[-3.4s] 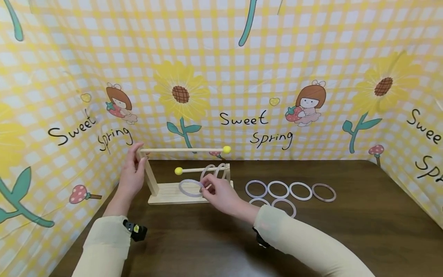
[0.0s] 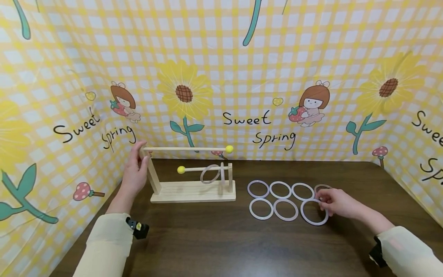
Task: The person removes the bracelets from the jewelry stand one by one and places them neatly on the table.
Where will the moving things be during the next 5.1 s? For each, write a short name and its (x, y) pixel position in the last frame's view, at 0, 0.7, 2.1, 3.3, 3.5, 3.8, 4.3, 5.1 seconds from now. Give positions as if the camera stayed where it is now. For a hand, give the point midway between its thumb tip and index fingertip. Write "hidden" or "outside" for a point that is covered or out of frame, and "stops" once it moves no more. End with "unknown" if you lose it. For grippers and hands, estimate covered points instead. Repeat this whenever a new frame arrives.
translucent pinkish bracelet: (211, 174) (211, 174) (211, 174) (211, 174) (211, 174) (209, 175) (202, 178) (191, 177)
right hand: (307, 203) (305, 205) (235, 192) (196, 180) (194, 181) (192, 181) (192, 180) (184, 178)

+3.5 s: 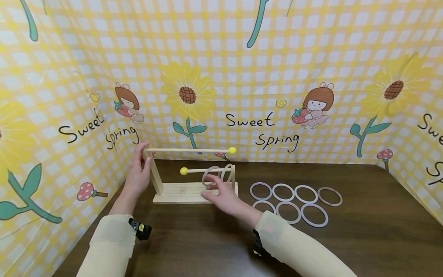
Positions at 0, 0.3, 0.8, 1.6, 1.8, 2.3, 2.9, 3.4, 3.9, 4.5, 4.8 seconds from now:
translucent pinkish bracelet: (213, 176) (212, 176) (205, 180) (193, 178) (190, 177) (184, 178) (189, 180) (208, 185) (242, 184) (283, 182) (303, 187)
right hand: (197, 182) (195, 183) (195, 181) (187, 179) (185, 179) (182, 178) (189, 179) (209, 181) (242, 179) (283, 176) (300, 179)

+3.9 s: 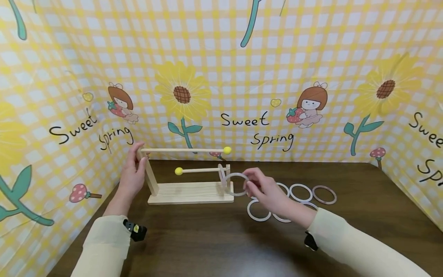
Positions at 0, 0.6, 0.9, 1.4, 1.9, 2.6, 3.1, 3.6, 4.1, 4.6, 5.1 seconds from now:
translucent pinkish bracelet: (237, 184) (278, 181) (297, 186) (321, 195) (340, 208) (341, 216) (338, 216) (335, 216) stops
right hand: (237, 179) (277, 175) (294, 178) (319, 187) (335, 198) (333, 208) (332, 209) (329, 208) (327, 202) (296, 193) (263, 187)

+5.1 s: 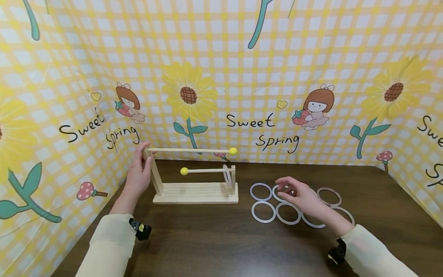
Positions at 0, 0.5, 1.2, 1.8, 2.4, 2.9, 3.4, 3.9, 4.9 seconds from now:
milky white bracelet: (227, 175) (227, 175) (227, 175) (227, 175) (218, 177) (207, 177) (197, 177) (192, 178) (185, 180)
right hand: (268, 189) (239, 189) (223, 183) (219, 181) (212, 182) (202, 181) (192, 182) (187, 183) (186, 184)

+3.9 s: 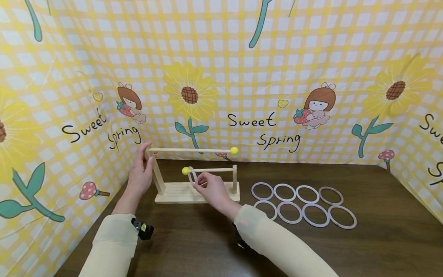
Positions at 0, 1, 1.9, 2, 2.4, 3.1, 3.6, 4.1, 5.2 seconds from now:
milky white bracelet: (193, 177) (187, 180) (221, 193) (226, 194) (249, 203) (270, 230) (272, 234) stops
right hand: (188, 183) (188, 184) (222, 194) (228, 195) (250, 199) (266, 218) (268, 221) stops

